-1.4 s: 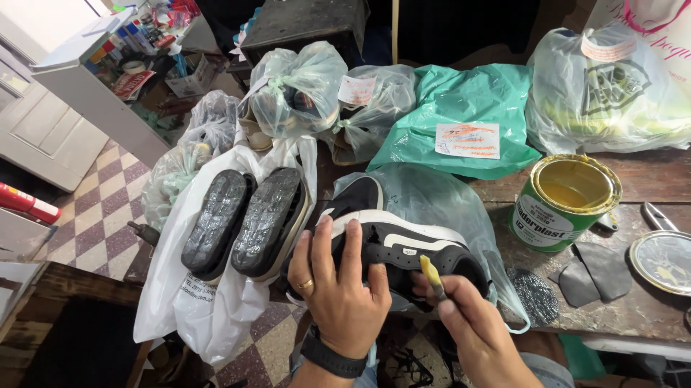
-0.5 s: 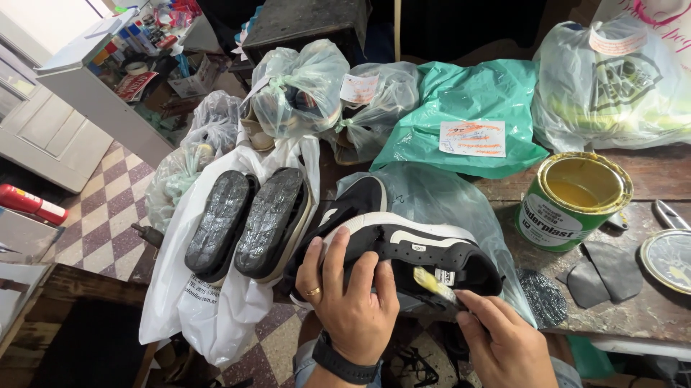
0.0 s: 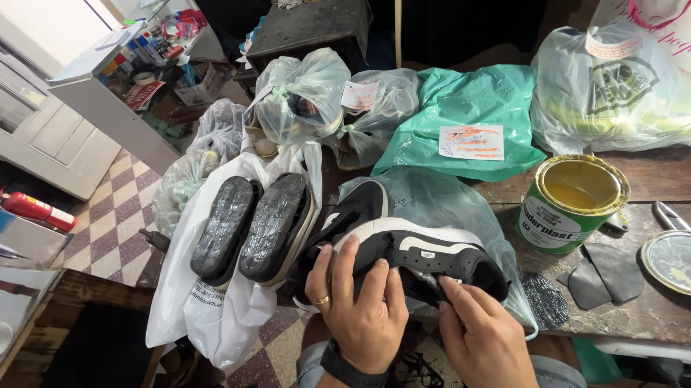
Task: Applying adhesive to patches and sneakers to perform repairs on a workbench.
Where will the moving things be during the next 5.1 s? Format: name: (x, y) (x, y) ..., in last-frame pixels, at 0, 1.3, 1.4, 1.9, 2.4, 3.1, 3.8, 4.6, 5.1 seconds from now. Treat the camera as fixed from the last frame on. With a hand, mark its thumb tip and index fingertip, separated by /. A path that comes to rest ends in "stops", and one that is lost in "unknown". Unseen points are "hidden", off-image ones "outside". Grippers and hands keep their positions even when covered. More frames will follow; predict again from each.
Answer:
black sneaker with white stripe and sole: (416, 257) (432, 265) (434, 266) (439, 265) (443, 264) (443, 268) (447, 270) (456, 273) (459, 276)
glue brush: (437, 286) (448, 290) (450, 290) (443, 291) (436, 292) (447, 297) (461, 296) (451, 300) (460, 303)
left hand: (388, 264)/(384, 265) (366, 262)/(366, 241) (366, 260)/(370, 243) (371, 265)/(373, 247) (377, 268)/(377, 247) (375, 272)/(373, 254) (380, 277)/(378, 258) (386, 276)/(386, 257) (388, 285)/(386, 265)
right hand: (444, 305)/(442, 278) (450, 303)/(451, 286) (455, 301)/(453, 283) (444, 299)/(443, 287) (435, 300)/(432, 283) (445, 305)/(444, 301) (462, 304)/(459, 288) (457, 311)/(457, 295) (457, 312)/(459, 299)

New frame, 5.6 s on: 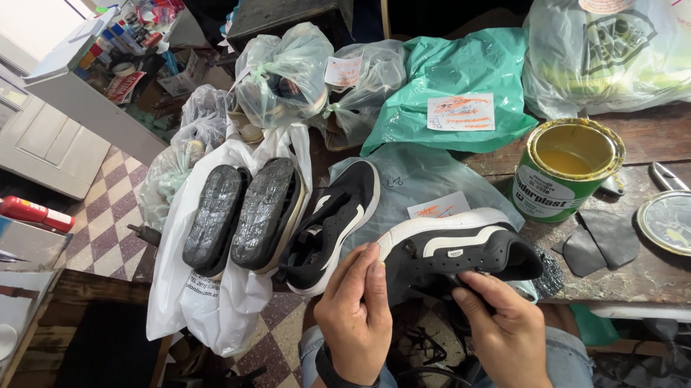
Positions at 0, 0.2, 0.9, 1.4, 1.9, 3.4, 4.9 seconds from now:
glue brush: (456, 280) (447, 279) (450, 280) (471, 284) (478, 277) (455, 279) (465, 277)
right hand: (459, 293)/(463, 274) (449, 290)/(449, 277) (448, 289)/(444, 280) (469, 293)/(459, 272) (484, 289)/(476, 276) (457, 289)/(457, 277) (465, 286)/(464, 274)

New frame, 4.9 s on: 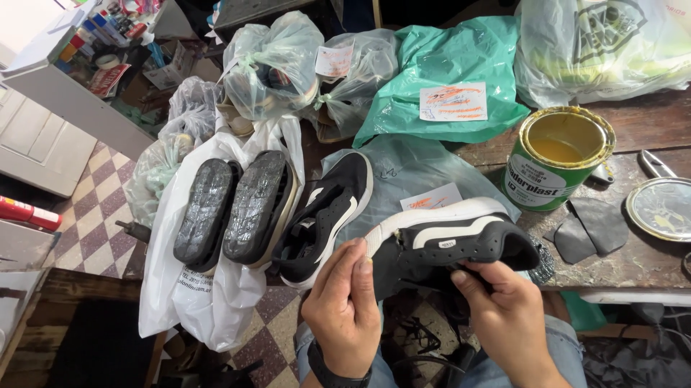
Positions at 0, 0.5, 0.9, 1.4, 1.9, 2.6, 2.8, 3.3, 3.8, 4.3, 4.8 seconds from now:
black sneaker with white stripe and sole: (443, 244) (434, 247) (432, 248) (413, 260) (404, 262) (430, 259) (414, 243) (404, 250) (421, 237) (415, 224) (407, 238)
glue brush: (458, 267) (431, 270) (436, 272) (439, 266) (441, 268) (471, 272) (486, 270) (614, 111) (607, 130) stops
glue-coated black patch: (543, 263) (543, 263) (543, 263) (543, 263) (543, 263) (543, 263) (543, 263) (543, 263) (543, 263) (543, 263) (642, 303)
left hand: (361, 262)/(359, 246) (355, 259)/(354, 241) (355, 257)/(354, 239) (349, 261)/(351, 244) (345, 264)/(345, 246) (357, 261)/(352, 243) (336, 244)/(335, 227) (426, 150)/(423, 155) (459, 194)/(458, 190) (417, 306)/(418, 280) (495, 296)/(532, 305)
right hand: (459, 276)/(458, 264) (443, 281)/(439, 268) (435, 279)/(428, 269) (438, 277)/(437, 262) (442, 277)/(442, 263) (475, 278)/(469, 267) (503, 291)/(494, 272) (630, 149)/(628, 118) (574, 276)/(575, 271) (544, 275)/(543, 276) (641, 329)/(621, 331)

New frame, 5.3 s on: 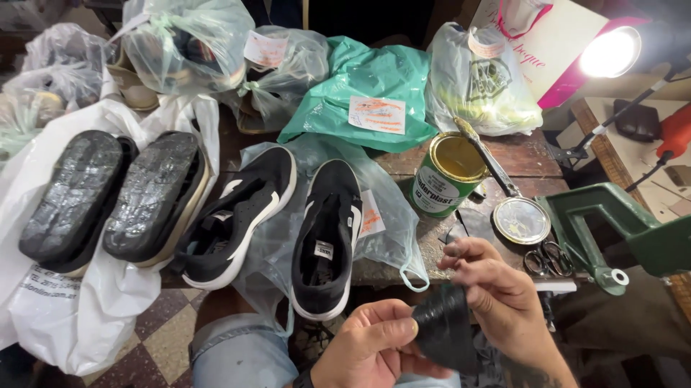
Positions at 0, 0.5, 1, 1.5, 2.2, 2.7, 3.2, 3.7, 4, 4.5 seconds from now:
black sneaker with white stripe and sole: (327, 237) (327, 237) (327, 237) (327, 237) (327, 237) (338, 224) (353, 229) (345, 232) (349, 234) (352, 230)
glue-coated black patch: (445, 329) (421, 318) (426, 311) (405, 327) (326, 293) (344, 206) (340, 194) (339, 216) (346, 224) hidden
left hand: (414, 321)/(418, 325) (358, 281)/(404, 299) (393, 314)/(396, 312) (381, 322)/(382, 323) (314, 292)/(328, 276) (333, 212)/(348, 207) (338, 203)/(346, 192) (333, 222)/(333, 214) (337, 230)/(333, 229) (347, 223)/(349, 229)
right hand: (468, 291)/(458, 283) (473, 334)/(454, 315) (460, 305)/(444, 282) (430, 314)/(443, 258) (366, 261)/(365, 233) (361, 232)/(359, 216) (373, 232)/(370, 219) (377, 238)/(372, 225) (374, 241)/(370, 228) (369, 247)/(366, 231)

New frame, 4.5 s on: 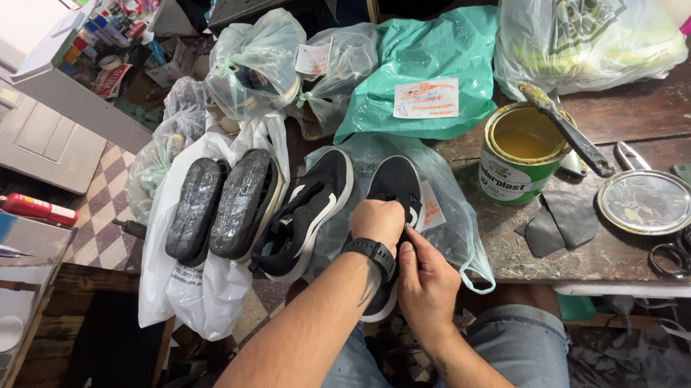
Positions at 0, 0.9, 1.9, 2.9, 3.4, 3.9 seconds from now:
black sneaker with white stripe and sole: (393, 228) (399, 225) (396, 229) (380, 239) (381, 238) (378, 244)
left hand: (389, 221)/(391, 228) (406, 201)/(403, 204) (405, 191)/(396, 200) (379, 195)/(386, 208) (379, 203)/(389, 207) (354, 256)/(373, 240)
right hand: (409, 246)/(408, 229) (401, 254)/(403, 233) (401, 255)/(400, 233) (395, 258)/(395, 238) (388, 267)/(388, 246) (406, 235)/(400, 220)

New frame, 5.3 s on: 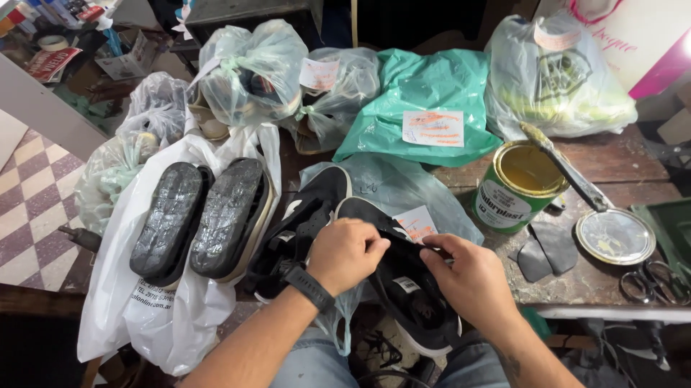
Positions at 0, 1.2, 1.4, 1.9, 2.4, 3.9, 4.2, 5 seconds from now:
black sneaker with white stripe and sole: (397, 272) (432, 259) (424, 261) (416, 269) (421, 268) (432, 267) (435, 260) (425, 259)
glue-coated black patch: hidden hidden hidden hidden hidden (408, 253) (510, 245) (430, 311)
left hand: (382, 240)/(368, 249) (387, 253)/(386, 253) (385, 249)/(388, 247) (385, 243)/(388, 250) (385, 245)/(388, 249) (395, 248)/(400, 251) (395, 244)/(392, 254) (409, 320)/(411, 317)
right hand: (426, 254)/(425, 243) (409, 253)/(426, 259) (409, 250)/(427, 258) (411, 259)/(419, 250) (412, 261)/(419, 257) (423, 259)/(424, 253) (512, 259)/(521, 251) (454, 320)/(450, 301)

